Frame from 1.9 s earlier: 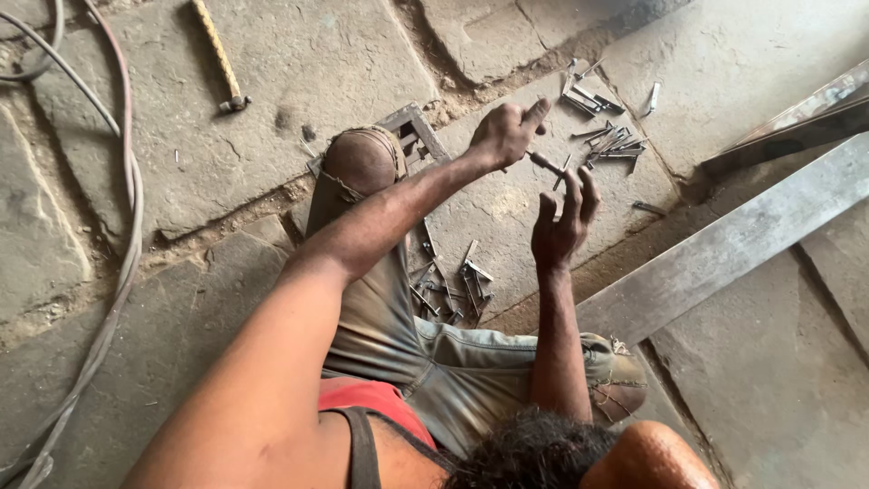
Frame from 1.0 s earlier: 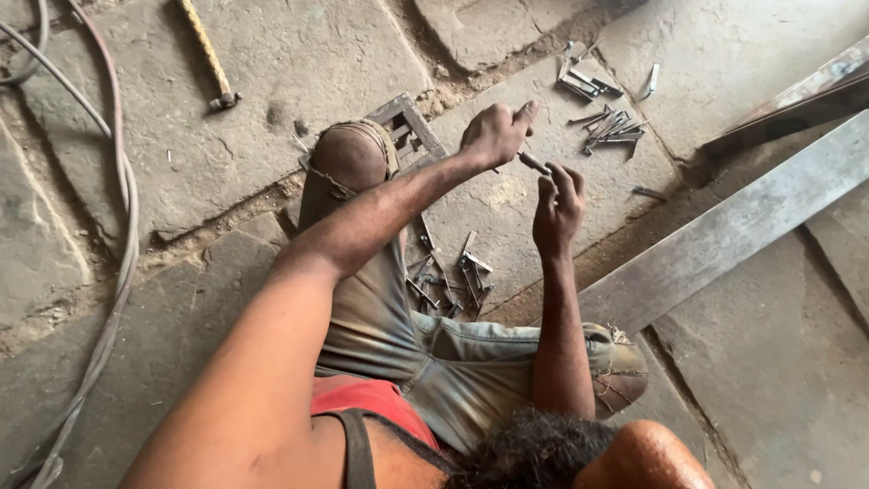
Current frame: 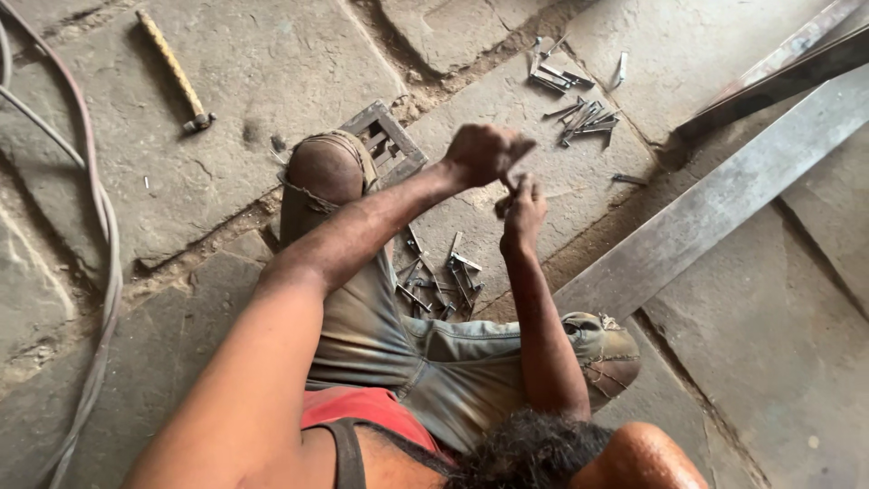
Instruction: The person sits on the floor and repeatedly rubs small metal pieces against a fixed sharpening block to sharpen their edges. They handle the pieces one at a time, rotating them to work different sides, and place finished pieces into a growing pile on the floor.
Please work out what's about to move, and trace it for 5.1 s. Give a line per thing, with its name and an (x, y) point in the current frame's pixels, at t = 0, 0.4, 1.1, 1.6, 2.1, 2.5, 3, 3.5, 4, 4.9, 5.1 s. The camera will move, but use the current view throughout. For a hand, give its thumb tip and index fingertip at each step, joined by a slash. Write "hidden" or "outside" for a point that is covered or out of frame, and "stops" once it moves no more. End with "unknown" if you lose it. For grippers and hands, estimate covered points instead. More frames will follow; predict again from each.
T-handle tap wrench: (511, 186) (532, 176) (506, 204) (509, 183) (511, 176) (505, 189) (515, 171) (519, 178) (515, 179) (499, 197) (500, 201)
small flat metal strip: hidden hidden hidden (510, 158) (488, 158) (487, 154) (487, 149) (501, 155) (507, 154) (496, 176) (499, 182)
left hand: (534, 144)/(504, 161) (540, 134)/(520, 149) (537, 180)/(523, 173) (525, 139)/(519, 147) (511, 112)/(504, 143) (521, 138)/(518, 150) (492, 116)/(498, 140) (517, 137)/(519, 148) (524, 142)/(524, 151) (514, 167)/(511, 169) (513, 186)/(515, 173)
right hand: (531, 179)/(516, 179) (554, 178)/(532, 181) (523, 180)/(498, 203) (530, 189)/(522, 186) (544, 184)/(537, 169) (536, 184)/(507, 207) (532, 183)/(512, 191) (521, 197)/(532, 172) (519, 200)/(538, 159) (500, 205)/(501, 184) (481, 207)/(485, 197)

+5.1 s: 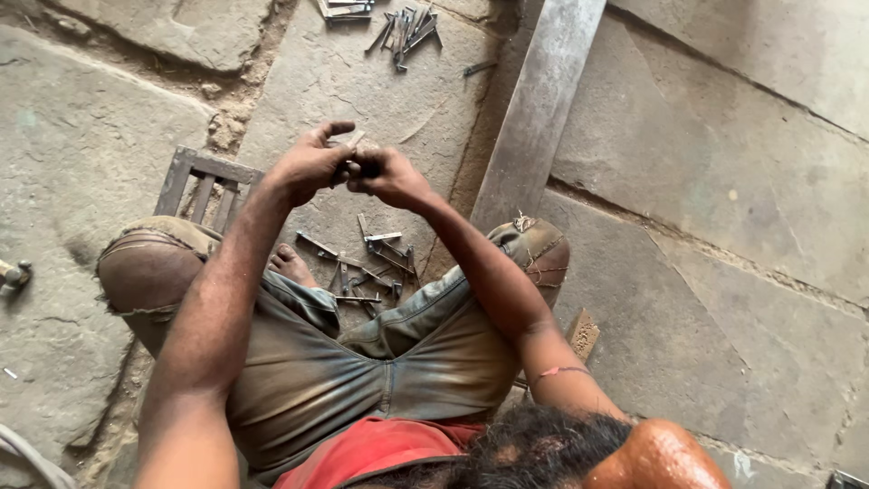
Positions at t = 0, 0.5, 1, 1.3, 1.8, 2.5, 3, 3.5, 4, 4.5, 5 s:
T-handle tap wrench: (360, 166) (362, 170) (355, 170) (358, 166) (354, 171) (360, 167) (359, 176) (359, 174) (352, 185) (356, 163) (353, 141)
small flat metal strip: (345, 149) (353, 148) (353, 146) (353, 140) (354, 145) (356, 141) (353, 145) (357, 144) (348, 148) (339, 131) (314, 107)
left hand: (359, 146)/(356, 129) (359, 149)/(362, 127) (361, 151)/(365, 127) (363, 143)/(361, 124) (360, 148)/(363, 129) (357, 142)/(360, 126) (357, 143)/(359, 126) (357, 143)/(361, 128) (351, 134)/(351, 122) (339, 124)/(341, 125) (311, 93)/(321, 83)
right hand: (344, 185)/(345, 170) (345, 187)/(358, 166) (341, 188)/(340, 172) (343, 183)/(357, 163) (340, 182)/(342, 159) (342, 184)/(347, 163) (345, 187)/(336, 175) (349, 185)/(338, 172) (339, 182)/(334, 175) (355, 170)/(345, 145) (357, 168)/(344, 125)

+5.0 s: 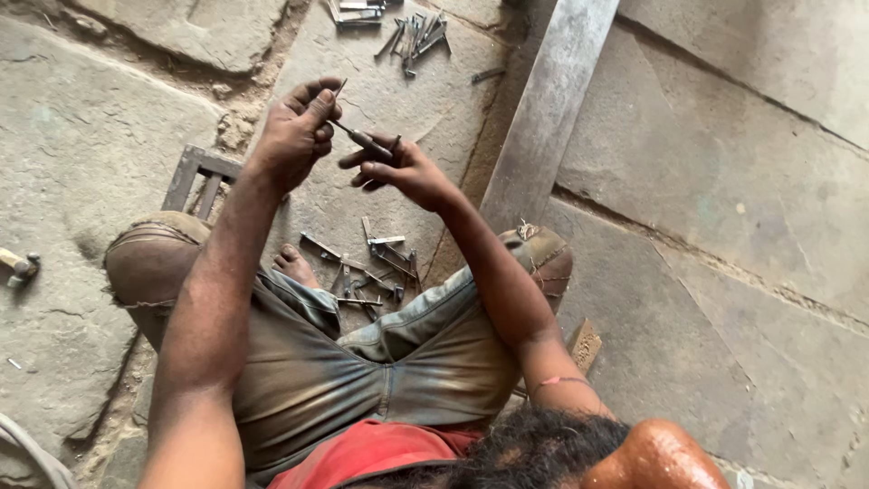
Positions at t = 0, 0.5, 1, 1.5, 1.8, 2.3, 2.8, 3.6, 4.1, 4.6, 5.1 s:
T-handle tap wrench: (367, 143) (363, 136) (364, 136) (356, 139) (364, 166) (365, 168) (367, 165) (365, 168) (366, 171) stops
small flat metal strip: (330, 109) (328, 104) (327, 104) (320, 109) (354, 138) (354, 141) (360, 145) (360, 144) (357, 142) stops
left hand: (328, 95)/(337, 85) (322, 94)/(334, 78) (323, 92)/(338, 77) (319, 98)/(330, 85) (350, 131)/(360, 131) (347, 142)/(360, 134) (344, 151)/(359, 141) (346, 153)/(359, 140) (343, 151)/(356, 139) stops
right hand: (370, 170)/(358, 127) (385, 154)/(361, 124) (396, 158)/(374, 117) (361, 161)/(356, 162) (358, 173)/(347, 165) (350, 182)/(357, 160) (349, 183)/(352, 162) (348, 185)/(350, 168) (344, 192)/(353, 166) (354, 198)/(369, 174) (356, 201)/(365, 182)

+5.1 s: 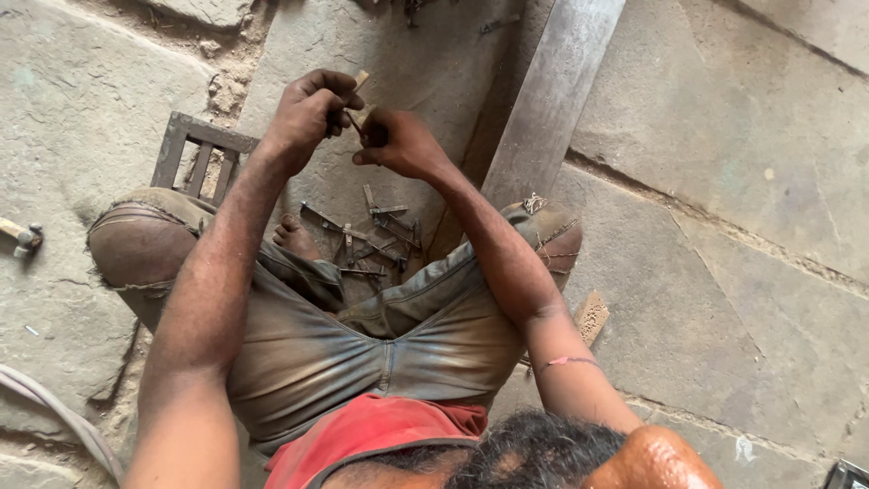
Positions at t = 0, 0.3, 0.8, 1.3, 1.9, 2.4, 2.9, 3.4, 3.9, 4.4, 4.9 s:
T-handle tap wrench: (365, 133) (384, 120) (402, 101) (395, 102) (395, 101) (391, 109) (392, 103) (374, 126) (374, 114) (377, 112) (387, 96)
small flat metal strip: (349, 94) (330, 101) (364, 177) (372, 197) (369, 188) (370, 180) (375, 180) (363, 179) (362, 184) (361, 180) (356, 89)
left hand: (334, 105)/(350, 86) (325, 102)/(334, 88) (351, 178)/(361, 172) (362, 199)/(370, 189) (375, 201)/(373, 190) (377, 191)/(376, 179) (386, 191)/(384, 179) (362, 190)/(360, 175) (362, 192)/(359, 178) (360, 186)/(356, 173) (351, 76)/(354, 89)
right hand: (356, 159)/(366, 138) (369, 130)/(381, 119) (390, 106)/(394, 94) (384, 107)/(387, 95) (383, 109)/(387, 97) (380, 114)/(384, 99) (385, 95)/(382, 66) (365, 110)/(360, 126) (357, 115)/(361, 121) (359, 110)/(364, 115) (371, 98)/(377, 103)

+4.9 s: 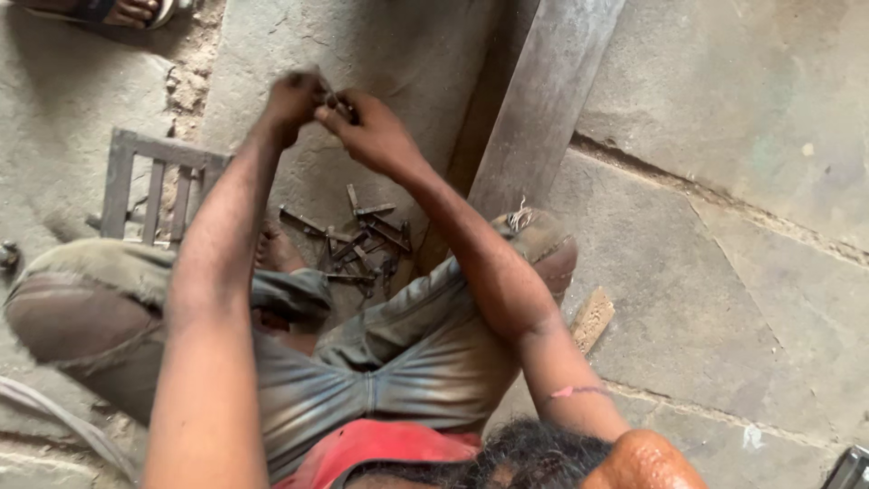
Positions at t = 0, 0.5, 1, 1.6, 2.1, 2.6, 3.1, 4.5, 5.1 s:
T-handle tap wrench: (342, 109) (361, 80) (348, 120) (304, 161) (310, 158) (333, 158) (345, 172) (340, 182) (354, 151)
small flat metal strip: hidden hidden (268, 101) (259, 123) (266, 128) (289, 133) (288, 148) (309, 162) (285, 138)
right hand: (321, 115)/(334, 115) (338, 85)/(356, 76) (321, 124)/(319, 69) (293, 178)/(266, 155) (303, 171)/(280, 143) (321, 156)/(311, 141) (317, 172)/(311, 154) (325, 182)/(323, 176) (334, 149)/(336, 146)

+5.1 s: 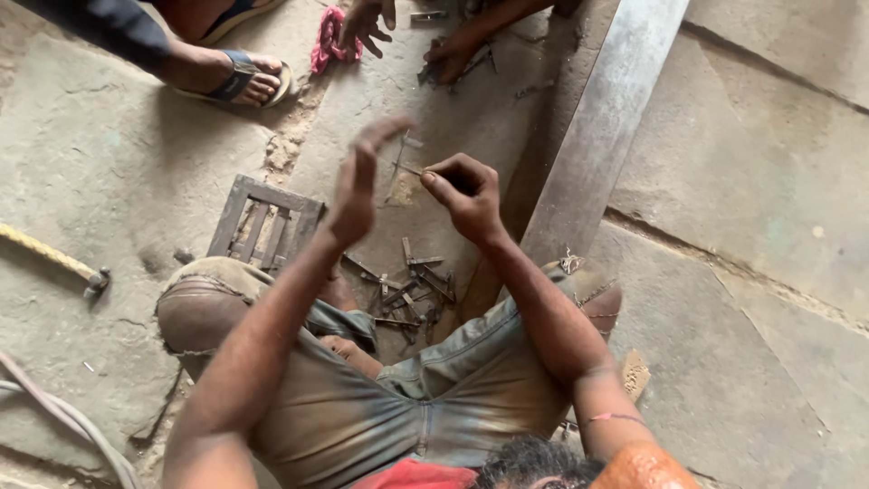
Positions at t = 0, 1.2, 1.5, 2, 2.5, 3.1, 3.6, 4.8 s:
T-handle tap wrench: (441, 182) (430, 210) (424, 225) (413, 200) (420, 210) (411, 194) (417, 209) (413, 183)
small flat metal strip: (398, 164) (404, 193) hidden hidden hidden hidden hidden hidden
left hand: (361, 161)/(405, 148) (392, 159)/(401, 180) (403, 193)/(386, 210) (374, 141)/(365, 180) (413, 204)/(384, 207) (374, 141)/(366, 181) (397, 155)/(377, 185) (379, 131)/(371, 171)
right hand: (427, 179)/(427, 178) (414, 204)/(414, 199) (408, 223)/(410, 217) (399, 217)/(421, 179) (416, 195)/(410, 192) (393, 221)/(405, 193) (399, 213)/(405, 205) (397, 212)/(424, 169)

